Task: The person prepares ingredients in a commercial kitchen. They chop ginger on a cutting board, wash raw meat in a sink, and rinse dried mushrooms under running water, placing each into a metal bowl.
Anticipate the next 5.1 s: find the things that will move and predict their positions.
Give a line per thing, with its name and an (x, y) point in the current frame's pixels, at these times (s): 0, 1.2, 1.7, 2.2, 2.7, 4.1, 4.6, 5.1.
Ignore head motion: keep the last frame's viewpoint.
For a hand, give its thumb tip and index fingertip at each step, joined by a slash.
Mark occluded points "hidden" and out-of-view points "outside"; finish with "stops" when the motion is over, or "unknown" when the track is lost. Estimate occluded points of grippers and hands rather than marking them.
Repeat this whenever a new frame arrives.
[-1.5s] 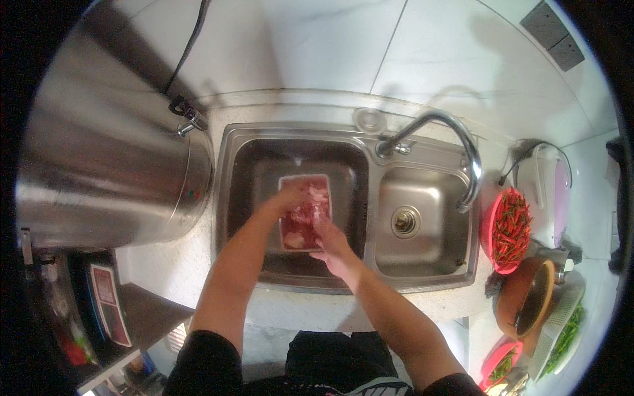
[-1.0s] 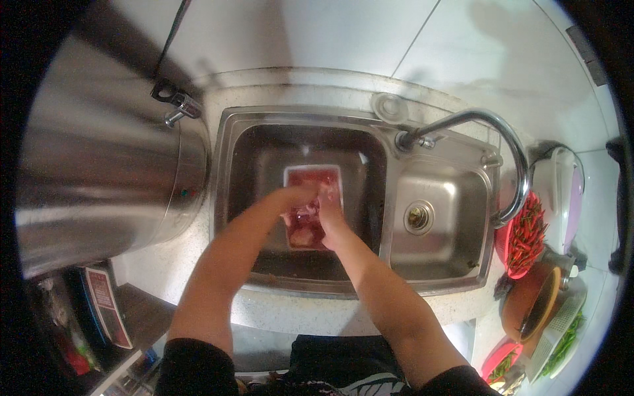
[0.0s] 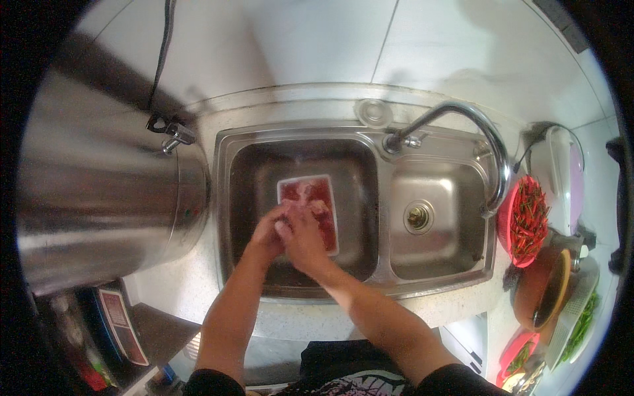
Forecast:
raw meat pieces: (295, 213) (267, 226) (249, 220) (248, 223) (250, 224) (447, 371) outside outside
left hand: (286, 205)/(298, 205) (240, 210)/(265, 209) (220, 207)/(237, 198) (219, 209)/(239, 201) (219, 212)/(239, 204) (481, 388)/(478, 394) outside outside
right hand: (278, 225)/(284, 207) (306, 244)/(307, 219) (296, 234)/(295, 220) (288, 223)/(297, 226) (300, 241)/(303, 225) outside outside outside

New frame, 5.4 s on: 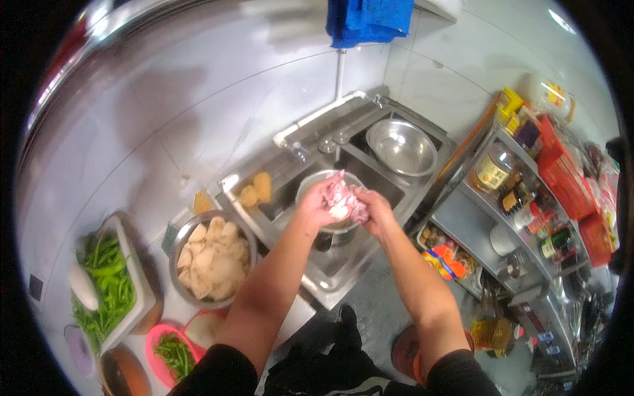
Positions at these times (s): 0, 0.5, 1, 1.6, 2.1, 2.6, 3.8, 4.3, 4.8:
raw meat pieces: (344, 201) (331, 198) (334, 204) (336, 214) stops
steel bowl of lotus root chunks: (213, 259) (213, 259) (213, 259) (213, 259) (213, 259) (213, 262) (263, 255) (266, 261) (299, 256)
left hand: (336, 176)/(343, 176) (328, 178)/(327, 174) (326, 181)/(323, 180) (317, 201)/(315, 196) (334, 231)/(325, 222) (178, 293)/(176, 292) (221, 271)/(217, 272) (227, 288)/(223, 286) (255, 283)/(255, 282)
right hand: (358, 190)/(355, 191) (341, 177)/(341, 175) (351, 176)/(351, 175) (354, 185)/(351, 179) (330, 197)/(326, 191) (251, 247)/(252, 245) (322, 243)/(314, 237) (320, 250)/(313, 241) (353, 240)/(348, 233)

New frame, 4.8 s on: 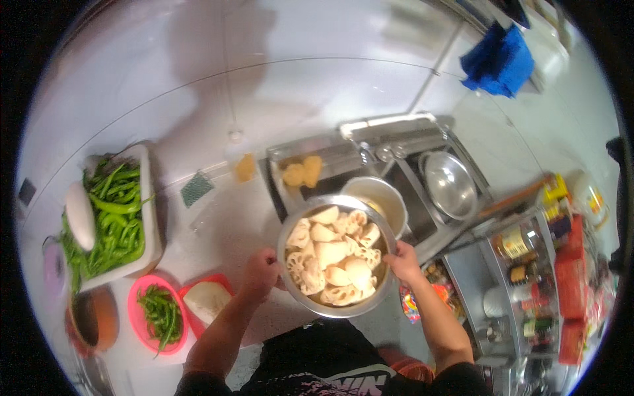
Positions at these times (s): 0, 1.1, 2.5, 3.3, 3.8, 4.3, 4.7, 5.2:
steel bowl of lotus root chunks: (336, 256) (278, 213) hidden hidden hidden hidden hidden hidden
left hand: (283, 267)/(283, 266) (252, 229)/(237, 220) (578, 215)/(577, 215) (577, 206)/(576, 206) (579, 207)/(578, 206) (577, 206)/(579, 204) (577, 210)/(579, 207) (577, 211)/(579, 210)
right hand: (383, 257)/(381, 248) (360, 268)/(355, 268) (579, 232)/(581, 231) (583, 233)/(582, 229) (580, 223)/(583, 220) (578, 226)/(581, 218) (580, 222)/(582, 218) (580, 216)/(580, 215)

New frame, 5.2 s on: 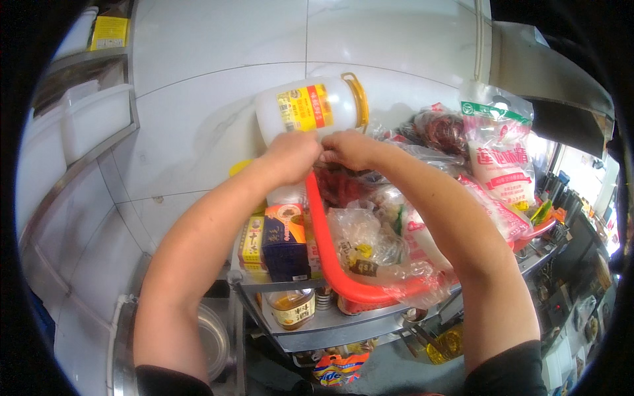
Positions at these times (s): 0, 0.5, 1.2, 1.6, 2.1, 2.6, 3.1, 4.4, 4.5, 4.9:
clear plastic bag of cinnamon bark: (386, 153) (385, 154) (384, 152) (369, 166) (377, 162) (386, 168) (379, 172) (390, 167) (390, 167) (385, 169)
left hand: (306, 166)/(309, 158) (309, 160)/(314, 155) (291, 134)/(284, 131) (320, 138)/(322, 133) (331, 161)/(348, 152) (349, 167)/(350, 163) (347, 160)/(353, 163) (380, 145)/(374, 144) (384, 146)/(379, 143) (383, 154)/(387, 149)
right hand: (323, 159)/(325, 152) (321, 152)/(325, 148) (326, 146)/(330, 146) (367, 168)/(354, 163) (386, 165)/(382, 161) (383, 152)/(367, 148) (380, 152)/(379, 144) (403, 151)/(399, 146) (401, 152)/(396, 147) (393, 146)/(385, 143)

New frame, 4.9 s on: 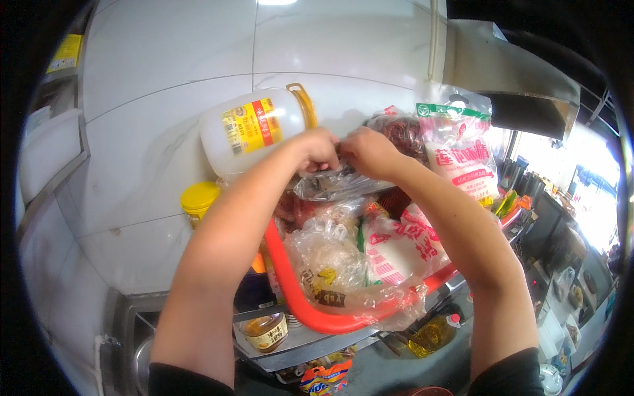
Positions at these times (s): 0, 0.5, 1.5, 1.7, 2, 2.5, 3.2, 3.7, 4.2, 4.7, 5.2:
rolled cinnamon bark piece: hidden hidden (308, 139) (308, 137) (305, 146) (301, 150) (283, 127) (298, 114) (295, 114) (241, 106) (229, 119)
flat cinnamon bark strip: hidden hidden (316, 135) (321, 132) (323, 131) (339, 134) (297, 132) (310, 99) (324, 96) (305, 119) (323, 147)
left hand: (336, 166)/(341, 160) (336, 165)/(335, 161) (310, 145)/(303, 133) (303, 144)/(296, 133) (300, 145)/(294, 142) (287, 148)/(286, 145) (281, 112)/(276, 109) (305, 111)/(300, 104) (304, 108)/(295, 103) (237, 91)/(230, 96) (220, 104)/(216, 103)
right hand: (346, 156)/(337, 154) (351, 165)/(347, 163) (325, 162)/(333, 144) (323, 162)/(328, 144) (324, 151)/(330, 150) (343, 149)/(341, 140) (317, 152)/(319, 138) (310, 129)/(313, 123) (323, 123)/(327, 120) (318, 141)/(324, 139) (342, 151)/(342, 149)

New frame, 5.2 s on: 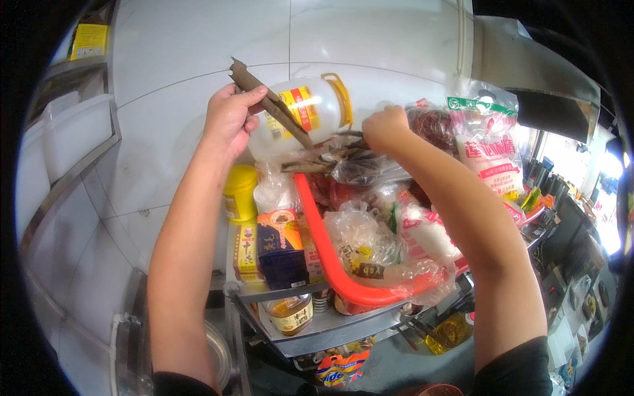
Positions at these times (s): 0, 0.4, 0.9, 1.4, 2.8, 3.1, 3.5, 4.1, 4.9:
metal pressure cooker pot: (213, 356) (213, 356) (213, 356) (213, 356) (213, 356) (213, 356) (213, 356) outside outside
rolled cinnamon bark piece: (271, 103) (276, 104) (296, 97) (346, 124) hidden hidden hidden hidden hidden
flat cinnamon bark strip: (359, 135) (363, 111) (369, 75) (430, 73) hidden outside hidden hidden hidden
left hand: (262, 89)/(258, 88) (268, 90)/(260, 89) (294, 90)/(281, 86) (353, 127)/(340, 116) (269, 304)/(282, 306) outside unknown
right hand: (377, 139)/(376, 137) (379, 141)/(379, 140) (372, 90)/(373, 91) (431, 91)/(430, 94) (362, 273)/(341, 251) outside outside outside outside

